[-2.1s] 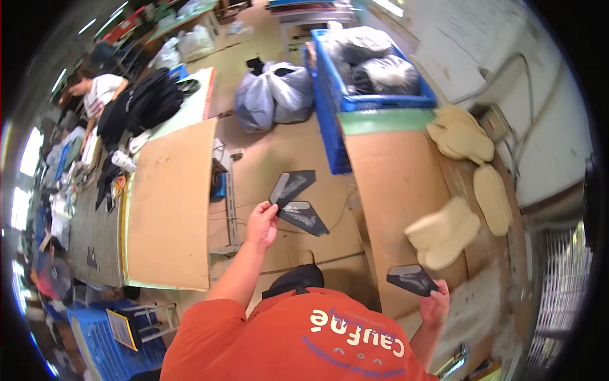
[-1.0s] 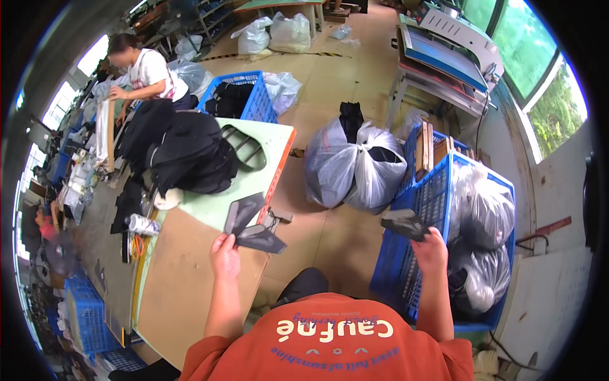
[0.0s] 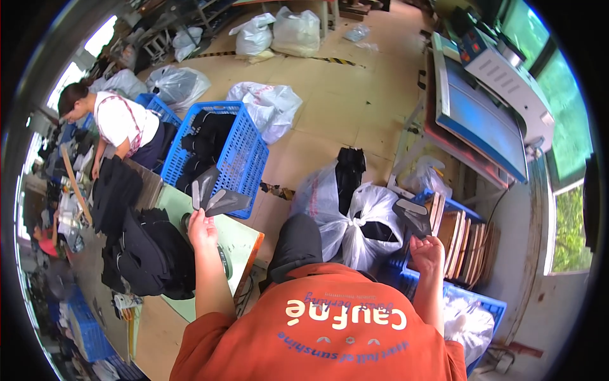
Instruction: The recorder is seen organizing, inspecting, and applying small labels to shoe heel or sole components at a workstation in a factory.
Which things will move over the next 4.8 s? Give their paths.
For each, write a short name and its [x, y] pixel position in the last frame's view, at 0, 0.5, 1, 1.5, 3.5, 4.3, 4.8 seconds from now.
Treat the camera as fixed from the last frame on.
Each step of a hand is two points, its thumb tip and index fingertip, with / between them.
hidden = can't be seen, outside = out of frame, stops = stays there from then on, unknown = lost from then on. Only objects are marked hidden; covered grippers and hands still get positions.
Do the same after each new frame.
black angular shoe panel with grey strip: [204, 188] [206, 201] [215, 222] hidden [214, 90] [149, 74] [151, 69]
black angular shoe panel with grey strip: [228, 202] [227, 211] [232, 234] hidden [221, 84] [155, 70] [153, 64]
black angular shoe panel with grey strip: [413, 217] [427, 178] [331, 94] [391, 112] [225, 27] [184, 46] [149, 68]
left hand: [200, 210]/[197, 207] [202, 217]/[200, 218] [210, 237]/[203, 237] [203, 182]/[203, 185] [218, 89]/[218, 92] [155, 71]/[155, 72] [158, 63]/[158, 62]
right hand: [427, 236]/[423, 230] [442, 195]/[438, 189] [348, 95]/[346, 93] [403, 118]/[400, 118] [230, 25]/[231, 26] [188, 40]/[187, 42] [151, 62]/[151, 63]

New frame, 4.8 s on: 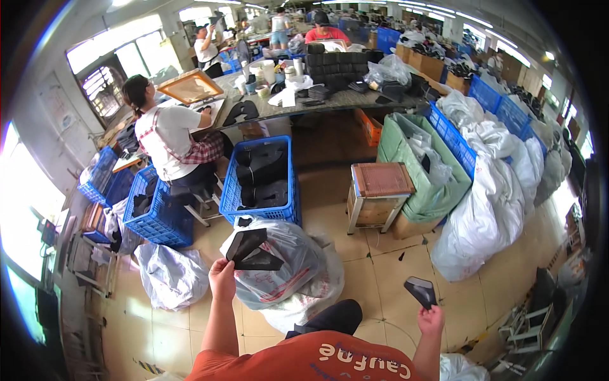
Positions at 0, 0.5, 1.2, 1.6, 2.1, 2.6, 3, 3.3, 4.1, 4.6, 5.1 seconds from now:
black angular shoe panel with grey strip: [245, 244] [254, 197] [237, 138] [271, 110] [303, 97] [336, 93] [336, 96] stops
black angular shoe panel with grey strip: [260, 261] [271, 208] [254, 153] [281, 120] [309, 107] [344, 101] stops
black angular shoe panel with grey strip: [421, 291] [409, 206] [380, 153] [361, 119] [367, 123] [362, 122] [358, 116] [355, 114] [363, 108] stops
small tan-backed adhesive strip: hidden hidden hidden hidden hidden hidden hidden hidden hidden [294, 97] [338, 102]
left hand: [231, 262]/[228, 261] [241, 222]/[238, 220] [214, 176]/[211, 172] [252, 134]/[249, 131] [292, 114]/[289, 111] [330, 105]/[327, 103] [329, 109]/[327, 108] [326, 115]/[324, 114] [297, 98]/[296, 99] [290, 98]/[289, 99] [339, 105]/[338, 105]
right hand: [432, 306]/[431, 305] [425, 212]/[422, 210] [393, 157]/[391, 157] [372, 120]/[371, 120] [375, 118]/[377, 116] [372, 118]/[373, 117] [366, 113]/[366, 113] [358, 112]/[357, 110] [353, 93]/[353, 92] [349, 97]/[349, 96] [344, 105]/[343, 107]

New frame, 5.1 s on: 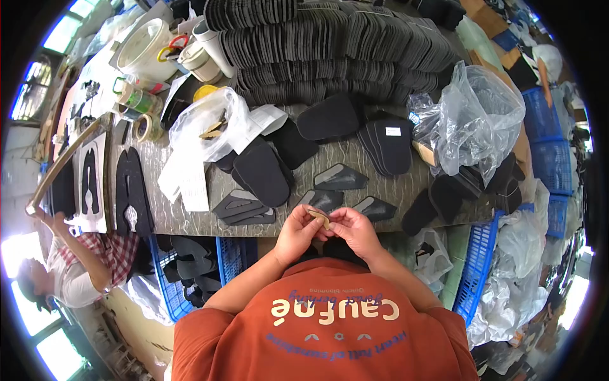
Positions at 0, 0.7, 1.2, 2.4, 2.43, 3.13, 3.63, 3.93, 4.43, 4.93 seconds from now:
small tan-backed adhesive strip: [320, 218] [317, 212] [317, 203] stops
small tan-backed adhesive strip: hidden hidden hidden hidden hidden hidden [249, 125] [348, 212] [370, 212] [367, 211]
left hand: [319, 218]/[318, 216] [307, 218]/[304, 219] [308, 207]/[304, 209] [315, 236]/[312, 214] [316, 237]/[311, 214] [220, 116]/[218, 111] [245, 137]/[248, 122] [343, 219]/[343, 211] [363, 217]/[362, 214] [360, 218]/[357, 214]
right hand: [331, 223]/[330, 219] [337, 214]/[336, 208] [336, 214]/[330, 208] [331, 213]/[322, 201] [331, 213]/[322, 201] [338, 221]/[331, 211] [370, 208]/[367, 202] [390, 216]/[391, 209] [381, 224]/[382, 216] [382, 223]/[373, 213]

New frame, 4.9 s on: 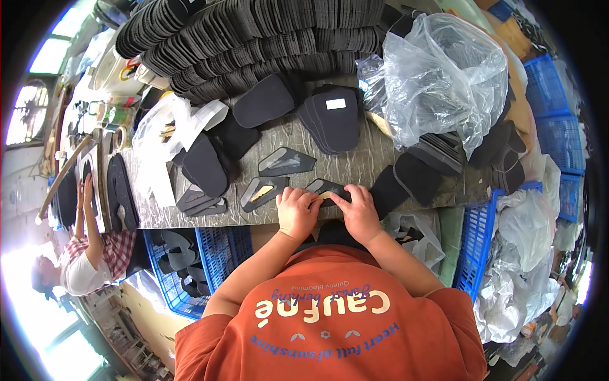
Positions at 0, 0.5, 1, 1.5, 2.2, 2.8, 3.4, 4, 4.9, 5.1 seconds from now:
small tan-backed adhesive strip: [325, 195] [320, 197] [324, 198] [330, 196] [326, 198] [326, 197] [318, 191] [313, 189] [407, 224] [412, 232]
left hand: [318, 203]/[314, 199] [318, 235]/[320, 217] [317, 226]/[317, 214] [319, 204]/[316, 202] [316, 202]/[314, 201] [314, 201]/[311, 199] [308, 200]/[307, 199] [291, 192]/[289, 193] [307, 202]/[306, 200] [307, 201]/[306, 200]
right hand: [344, 208]/[332, 197] [342, 212]/[331, 196] [347, 210]/[340, 195] [348, 207]/[344, 198] [346, 206]/[344, 199] [345, 206]/[342, 199] [344, 208]/[340, 200] [317, 193]/[320, 187] [409, 224]/[409, 221] [415, 235]/[416, 231]

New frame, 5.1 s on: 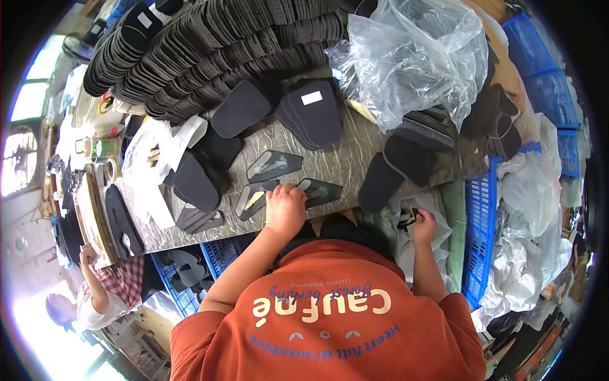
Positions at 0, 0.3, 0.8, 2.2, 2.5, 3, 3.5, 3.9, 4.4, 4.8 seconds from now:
black angular shoe panel with grey strip: [319, 191] [319, 191] [319, 191] [319, 191] [319, 191] [319, 191] [299, 197] [302, 187] [295, 196] [295, 196]
left hand: [302, 200]/[300, 199] [301, 200]/[300, 199] [302, 200]/[300, 199] [300, 213]/[299, 212] [297, 209]/[295, 210] [296, 218]/[294, 211] [292, 214]/[296, 203] [261, 191]/[262, 188] [155, 152]/[155, 154] [162, 170]/[164, 167]
right hand: [418, 215]/[419, 211] [421, 206]/[423, 205] [335, 205]/[325, 198] [330, 205]/[324, 197] [329, 204]/[323, 196] [330, 206]/[325, 197] [331, 198]/[333, 196] [334, 189]/[338, 189] [344, 189]/[344, 185] [289, 189]/[288, 184]

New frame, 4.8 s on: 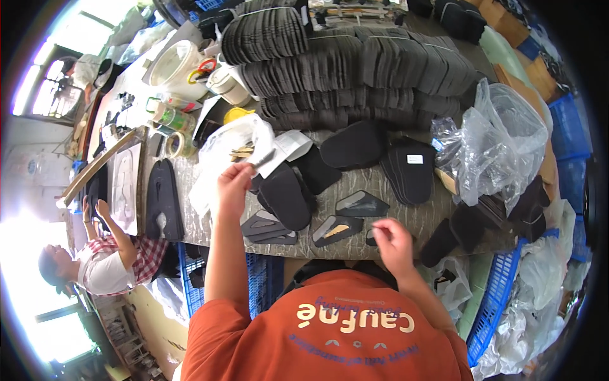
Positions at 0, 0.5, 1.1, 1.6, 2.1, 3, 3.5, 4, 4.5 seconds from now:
small tan-backed adhesive strip: [264, 160] [355, 218] [358, 209] [358, 208] [357, 207] [356, 207] [360, 206] [360, 205] hidden
left hand: [249, 170]/[251, 167] [334, 226]/[334, 223] [342, 219]/[342, 216] [342, 213]/[343, 211] [343, 213]/[344, 211] [357, 242]/[358, 217] [349, 227]/[348, 211] [346, 209]/[342, 208] [327, 228]/[327, 224]
right hand: [374, 231]/[375, 226] [367, 222]/[363, 215] [380, 221]/[381, 213] [375, 225]/[372, 215] [375, 225]/[365, 208] [372, 224]/[366, 208] [374, 221]/[369, 207] [372, 218]/[371, 206] [368, 228]/[368, 216]

